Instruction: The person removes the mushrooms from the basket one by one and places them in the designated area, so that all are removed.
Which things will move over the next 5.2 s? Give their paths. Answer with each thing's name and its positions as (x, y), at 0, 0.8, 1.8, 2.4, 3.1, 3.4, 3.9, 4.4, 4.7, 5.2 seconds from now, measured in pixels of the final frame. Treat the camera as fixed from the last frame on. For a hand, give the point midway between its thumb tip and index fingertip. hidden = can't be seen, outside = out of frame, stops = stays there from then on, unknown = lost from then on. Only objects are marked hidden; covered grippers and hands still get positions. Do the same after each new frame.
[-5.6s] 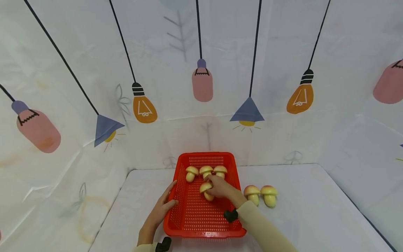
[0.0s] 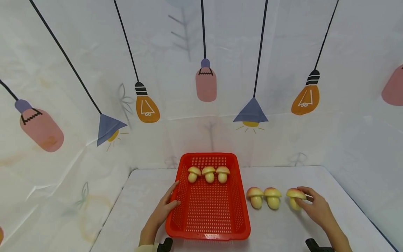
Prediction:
right hand: (300, 196) (297, 196) (296, 195) (295, 194) (270, 179) (253, 175) (228, 172) (220, 171) (218, 171) (215, 171)

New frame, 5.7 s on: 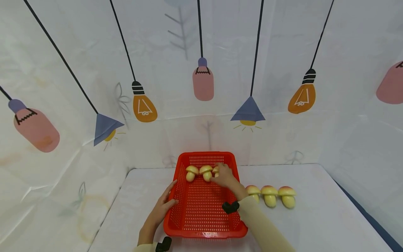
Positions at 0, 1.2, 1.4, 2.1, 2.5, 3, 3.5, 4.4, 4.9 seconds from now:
yellow toy mushroom with reddish cap: (217, 172) (213, 185) (214, 184) (212, 184) (209, 182) (217, 184) (232, 188) (256, 198) (259, 203)
right hand: (213, 173) (211, 183) (211, 184) (209, 183) (207, 179) (216, 181) (232, 185) (259, 196) (260, 201)

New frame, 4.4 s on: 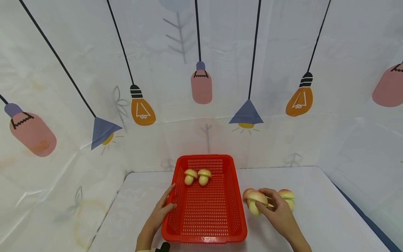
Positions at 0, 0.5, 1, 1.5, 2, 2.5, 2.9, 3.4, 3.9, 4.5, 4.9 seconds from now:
yellow toy mushroom with reddish cap: (255, 202) (259, 206) (258, 213) (257, 219) (256, 220) (255, 218) (256, 218) (256, 218) (257, 214) stops
right hand: (258, 199) (259, 204) (258, 211) (256, 216) (255, 218) (255, 216) (255, 217) (254, 217) (255, 206) (242, 189) (227, 182)

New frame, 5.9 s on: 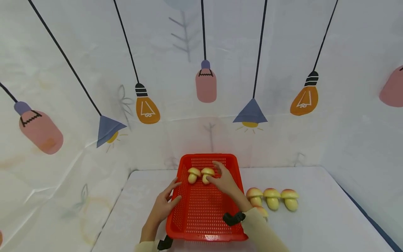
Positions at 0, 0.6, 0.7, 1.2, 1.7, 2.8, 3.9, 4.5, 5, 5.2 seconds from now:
yellow toy mushroom with reddish cap: (207, 175) (207, 175) (207, 175) (207, 175) (207, 175) (207, 176) (217, 179) (241, 188) (256, 195) (264, 198)
right hand: (210, 171) (209, 169) (210, 168) (210, 170) (206, 172) (208, 173) (217, 176) (244, 186) (259, 193) (268, 196)

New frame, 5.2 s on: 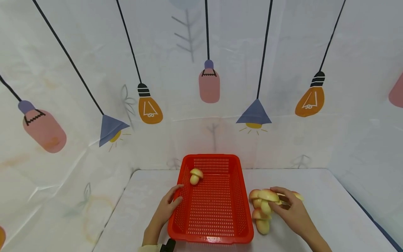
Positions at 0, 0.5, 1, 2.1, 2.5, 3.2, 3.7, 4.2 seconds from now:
yellow toy mushroom with reddish cap: (267, 200) (282, 207) (286, 214) (282, 221) stops
right hand: (271, 198) (286, 205) (289, 213) (284, 219) (284, 219) (284, 214) (281, 207) (272, 200)

